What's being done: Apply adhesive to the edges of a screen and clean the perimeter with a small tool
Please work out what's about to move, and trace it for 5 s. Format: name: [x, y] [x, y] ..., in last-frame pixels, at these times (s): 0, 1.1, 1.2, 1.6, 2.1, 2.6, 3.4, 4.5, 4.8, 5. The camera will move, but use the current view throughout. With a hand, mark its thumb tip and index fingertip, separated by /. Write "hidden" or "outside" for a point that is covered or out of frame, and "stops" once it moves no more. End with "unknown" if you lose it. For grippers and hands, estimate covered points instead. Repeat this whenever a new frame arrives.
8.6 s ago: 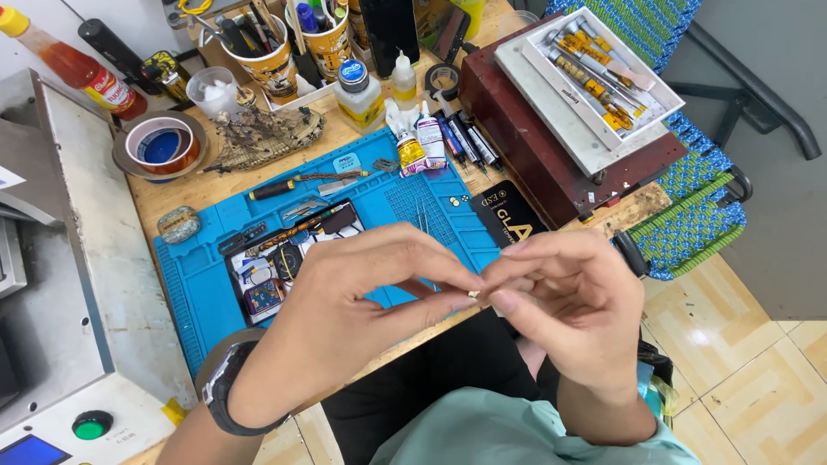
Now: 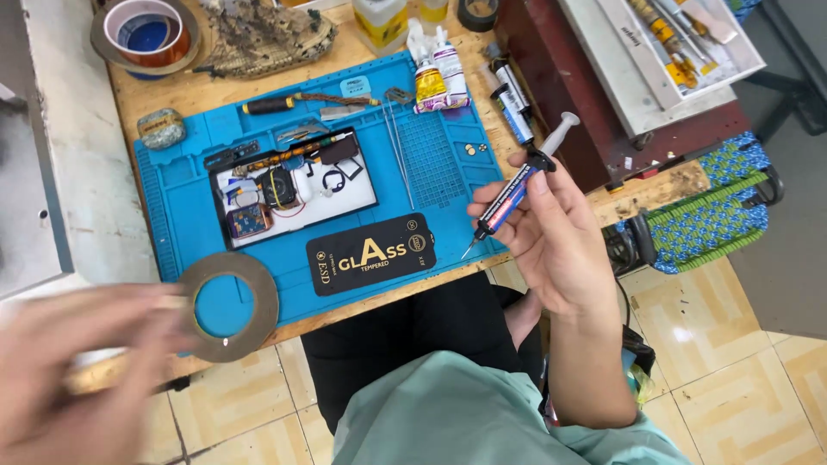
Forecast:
tiny metal component: hidden [362, 260] [362, 261] [367, 255] [369, 250] [369, 238] [376, 239] hidden hidden hidden
black syringe with blue and red label: [510, 198] [479, 69] stops
black UV glue syringe with blue label and white plunger: [514, 116] hidden hidden [545, 184] [546, 202] [457, 200] [457, 208] [516, 226] [514, 225] [508, 220]
left hand: [231, 306]/[224, 292] [353, 269]/[353, 257] [353, 268]/[354, 257] [361, 261]/[359, 250] [356, 255]/[356, 245] [353, 240]/[350, 223] [362, 234]/[360, 227] [386, 48]/[402, 51] [412, 49]/[418, 52] [406, 39]/[413, 51]
right hand: [531, 179]/[504, 164] [512, 72]/[500, 66] [514, 82]/[497, 73] [539, 198]/[549, 173] [514, 215]/[520, 187] [445, 208]/[461, 194] [442, 214]/[463, 201] [514, 232]/[514, 218] [508, 234]/[508, 219] [506, 226]/[501, 212]

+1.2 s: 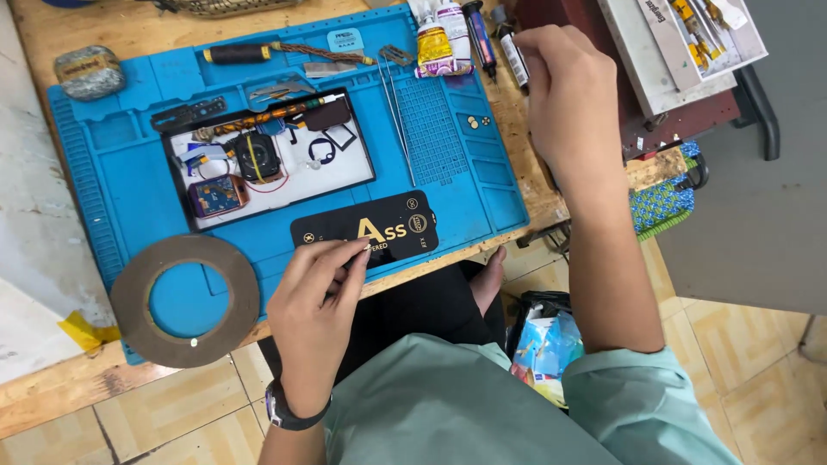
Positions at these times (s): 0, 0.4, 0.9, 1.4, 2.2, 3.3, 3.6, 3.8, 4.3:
tiny metal component: [368, 247] [369, 241] [373, 236] [373, 227] [381, 229] hidden hidden hidden hidden
black UV glue syringe with blue label and white plunger: hidden [558, 166] [577, 185] [476, 180] [476, 190] [544, 210] [543, 208] [537, 203] [496, 80]
small white wipe: outside outside outside outside outside outside outside [429, 1] outside
left hand: [365, 255]/[366, 242] [370, 247]/[370, 235] [363, 239]/[364, 228] [355, 222]/[351, 203] [368, 216]/[365, 208] [386, 3]/[403, 9] [411, 8]/[417, 13] outside/[412, 11] outside
right hand: [543, 55]/[523, 44] [551, 181]/[562, 155] [542, 198]/[542, 169] [465, 189]/[475, 174] [462, 195]/[478, 182] [544, 216]/[538, 201] [539, 218]/[532, 202] [536, 210]/[527, 194] [509, 73]/[477, 67]

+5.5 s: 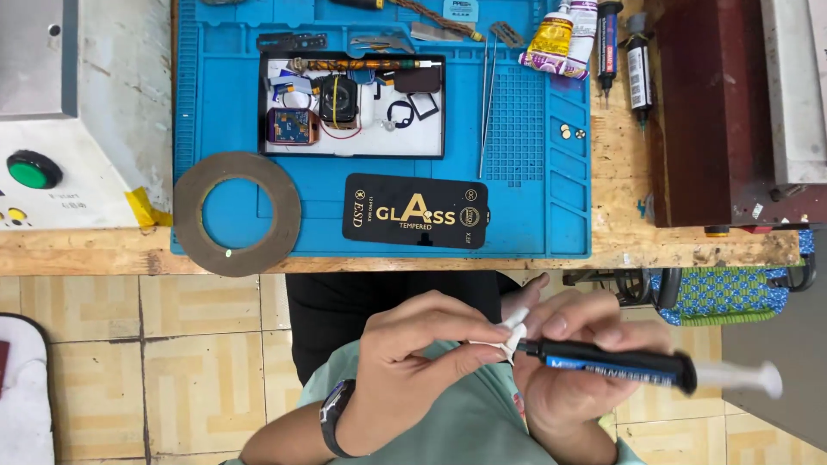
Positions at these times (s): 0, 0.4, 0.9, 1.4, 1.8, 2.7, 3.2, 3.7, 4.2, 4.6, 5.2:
black UV glue syringe with blue label and white plunger: [610, 364] [578, 383] [621, 384] [569, 382] [587, 359] [552, 238] [508, 208] [537, 216] [550, 225] [555, 232] [527, 208]
small white wipe: [512, 335] [477, 329] [458, 335] [468, 343] [447, 332] [220, 125] stops
left hand: [498, 350]/[503, 329] [476, 330]/[473, 329] [447, 351]/[436, 326] [471, 366]/[459, 334] [428, 335]/[425, 322] [202, 125]/[199, 102] [402, 214]/[406, 200] [431, 191]/[416, 183] [416, 189]/[425, 176] [428, 182]/[420, 177] [414, 198]/[418, 190]
right hand: [602, 375]/[602, 337] [543, 385]/[579, 370] [612, 383]/[630, 361] [532, 396]/[560, 369] [546, 371]/[568, 342] [531, 229]/[624, 210] [490, 207]/[528, 201] [518, 215]/[555, 216] [531, 217]/[629, 240] [536, 215]/[663, 268] [495, 209]/[508, 211]

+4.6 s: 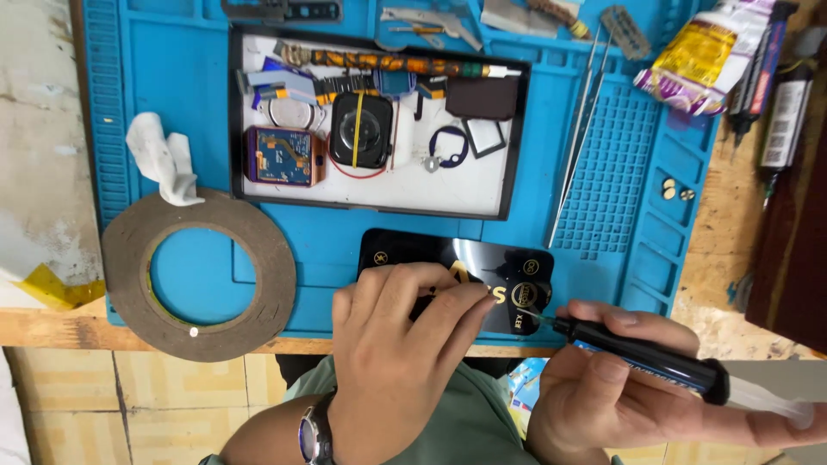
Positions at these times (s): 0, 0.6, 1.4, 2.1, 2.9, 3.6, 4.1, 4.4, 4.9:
black UV glue syringe with blue label and white plunger: [642, 357] [634, 363] [637, 366] [615, 358] [609, 353] [567, 356] [578, 359] [593, 360] [604, 358]
left hand: [490, 299]/[479, 291] [465, 315]/[474, 310] [456, 334]/[471, 318] [456, 331]/[456, 311] [455, 326]/[446, 298] [451, 321]/[458, 291] [450, 330]/[456, 295] [458, 335]/[461, 294] [461, 337]/[465, 298]
right hand: [635, 353]/[787, 439] [593, 366]/[593, 338] [545, 377]/[542, 354] [595, 351]/[585, 341] [574, 329]/[573, 330] [540, 335]/[558, 325] [549, 350]/[555, 339] [570, 337]/[566, 323] [582, 341]/[575, 323]

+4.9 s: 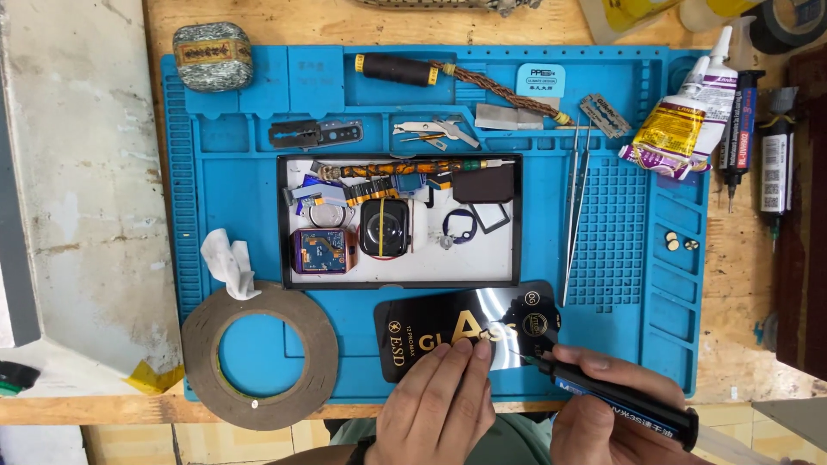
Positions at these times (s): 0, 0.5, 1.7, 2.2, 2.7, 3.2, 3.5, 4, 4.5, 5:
black UV glue syringe with blue label and white plunger: [620, 400] [621, 397] [597, 405] [561, 397] [559, 396] [558, 392] [562, 396] stops
left hand: [488, 385]/[488, 348] [491, 379]/[490, 345] [475, 367]/[480, 337] [469, 373]/[480, 338] [466, 367]/[479, 336] [472, 363]/[480, 336] [471, 363]/[480, 335] [472, 364]/[481, 335] [476, 358]/[481, 333] [476, 354]/[481, 333]
right hand: [596, 385]/[592, 367] [597, 374]/[592, 363] [563, 387]/[584, 372] [522, 370]/[552, 363] [524, 362]/[546, 361] [521, 362]/[547, 361] [524, 358]/[552, 361] [530, 355]/[550, 358] [535, 361]/[563, 361] [516, 368]/[551, 355]

